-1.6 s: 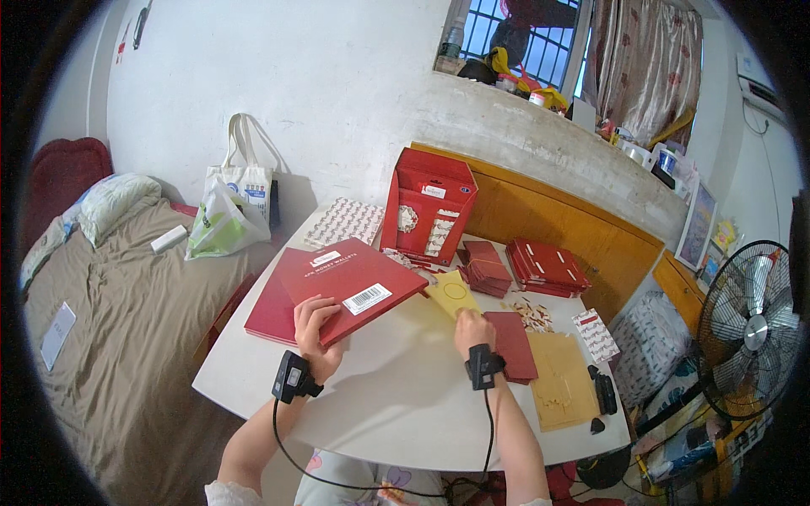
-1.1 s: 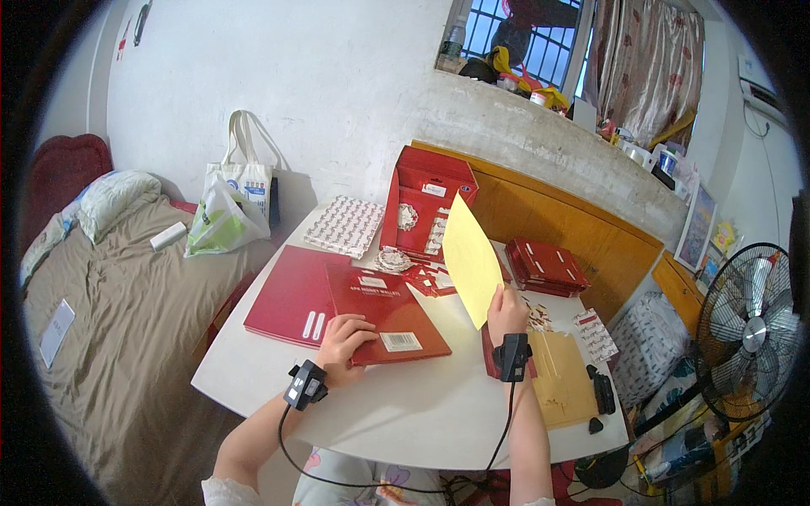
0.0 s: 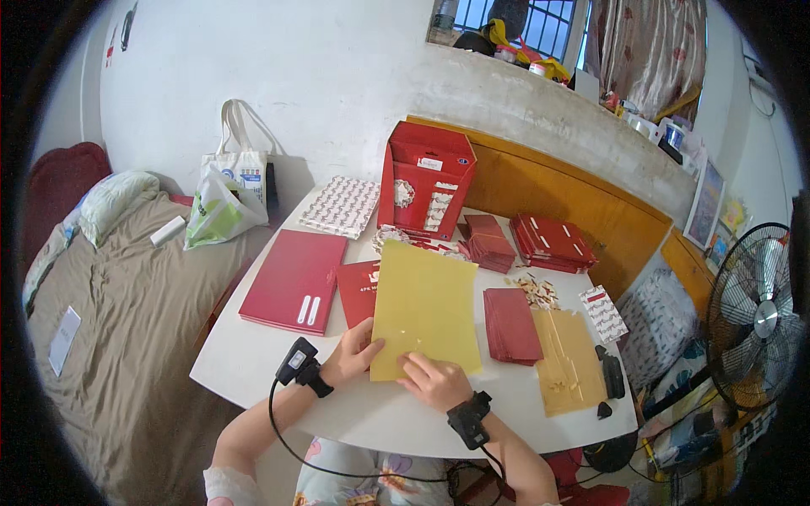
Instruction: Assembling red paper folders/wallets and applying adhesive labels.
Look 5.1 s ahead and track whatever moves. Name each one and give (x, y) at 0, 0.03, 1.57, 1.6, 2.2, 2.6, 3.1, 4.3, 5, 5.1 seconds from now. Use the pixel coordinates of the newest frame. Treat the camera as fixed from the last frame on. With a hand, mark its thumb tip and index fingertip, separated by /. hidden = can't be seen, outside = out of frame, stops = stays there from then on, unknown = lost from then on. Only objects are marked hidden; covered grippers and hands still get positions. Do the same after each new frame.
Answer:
red money wallet package with barcode: (364, 291) (363, 289) (384, 265) stops
bright yellow sticker sheet: (425, 309) (426, 308) (407, 319) (407, 318) (401, 313) (401, 313) (400, 311) (408, 319) (402, 311) (404, 311)
left hand: (386, 341)/(391, 326) (385, 340)/(391, 323) (391, 352)/(397, 337) (390, 351)/(397, 337) (390, 345)/(398, 329) (394, 347)/(402, 333) (391, 347)/(400, 331) (387, 340)/(393, 324) (374, 321)/(376, 307) (373, 323)/(374, 305)
right hand: (405, 380)/(404, 364) (406, 377)/(405, 361) (416, 358)/(414, 350) (416, 357)/(414, 349) (420, 353)/(415, 344) (417, 350)/(416, 343) (422, 354)/(417, 347) (413, 360)/(415, 357) (429, 359)/(421, 338) (434, 356)/(423, 339)

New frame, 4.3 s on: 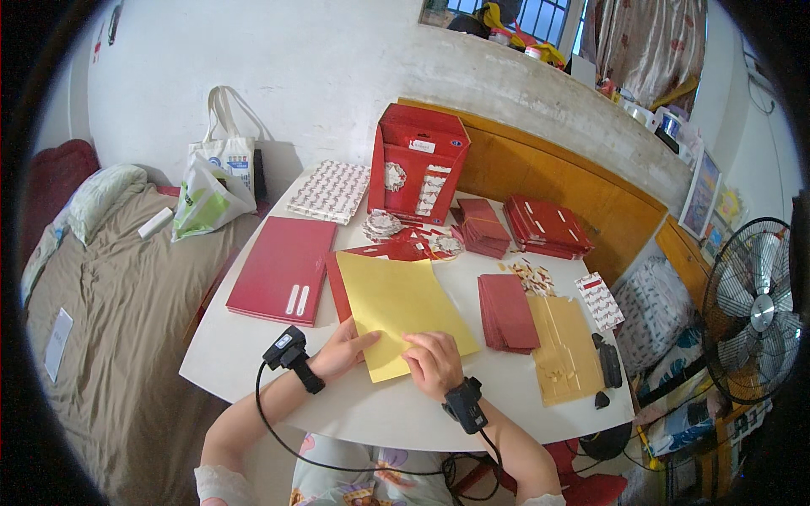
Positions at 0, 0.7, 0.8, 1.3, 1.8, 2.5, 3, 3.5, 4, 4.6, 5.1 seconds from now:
red money wallet package with barcode: (339, 288) (339, 288) (339, 288) (339, 288) (339, 288) (387, 299) (388, 299) (380, 300) (378, 299) (374, 298) (371, 300)
bright yellow sticker sheet: (400, 311) (394, 303) (396, 303) (442, 302) (521, 288) (505, 302) stops
left hand: (379, 334)/(384, 317) (365, 315)/(367, 300) (364, 317)/(365, 298) (373, 317)/(379, 298) (360, 304)/(366, 288) (385, 358)/(392, 337) (382, 358)/(389, 349) (386, 358)/(389, 348) stops
right hand: (406, 355)/(408, 352) (423, 353)/(414, 332) (428, 350)/(417, 333) (437, 351)/(434, 339) (492, 322)/(531, 289) (425, 354)/(431, 311) (419, 353)/(417, 328) (419, 356)/(422, 349) (416, 357)/(418, 349) stops

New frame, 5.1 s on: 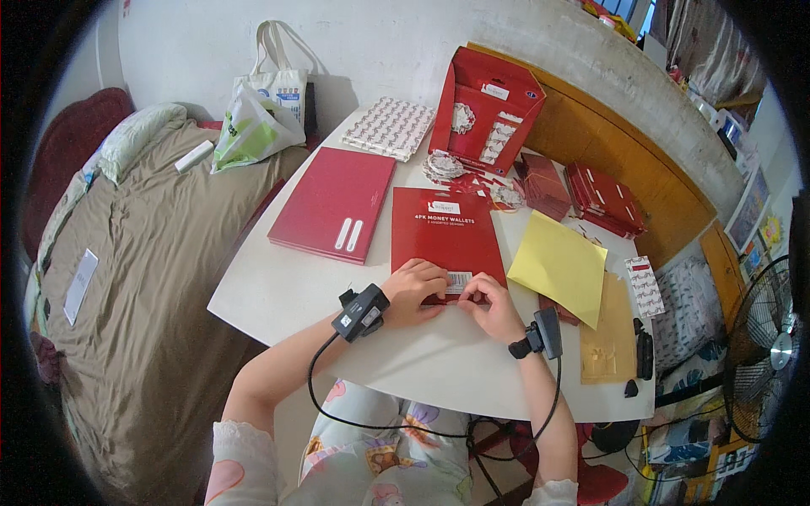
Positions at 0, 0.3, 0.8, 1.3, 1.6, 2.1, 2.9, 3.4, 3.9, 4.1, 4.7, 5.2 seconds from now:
left hand: (440, 308)/(437, 297) (442, 307)/(437, 298) (441, 309)/(437, 298) (444, 308)/(437, 298) (446, 307)/(439, 296) (449, 303)/(449, 286) (440, 305)/(454, 277) (447, 303)/(454, 274) (441, 305)/(448, 284) (442, 307)/(438, 297) (440, 306)/(435, 300) (442, 310)/(447, 302)

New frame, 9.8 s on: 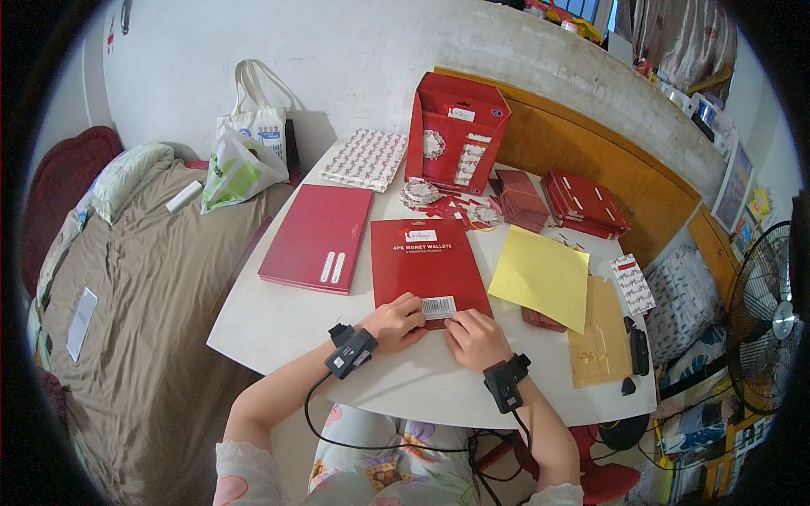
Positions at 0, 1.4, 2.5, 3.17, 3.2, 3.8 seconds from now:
left hand: (421, 332)/(429, 321) (431, 334)/(431, 325) (414, 330)/(421, 310) (416, 330)/(424, 301) (416, 331)/(424, 303) (416, 312)/(396, 273)
right hand: (448, 334)/(448, 323) (445, 337)/(451, 335) (438, 332)/(446, 325) (451, 326)/(451, 316) (455, 326)/(453, 315) (484, 308)/(485, 292)

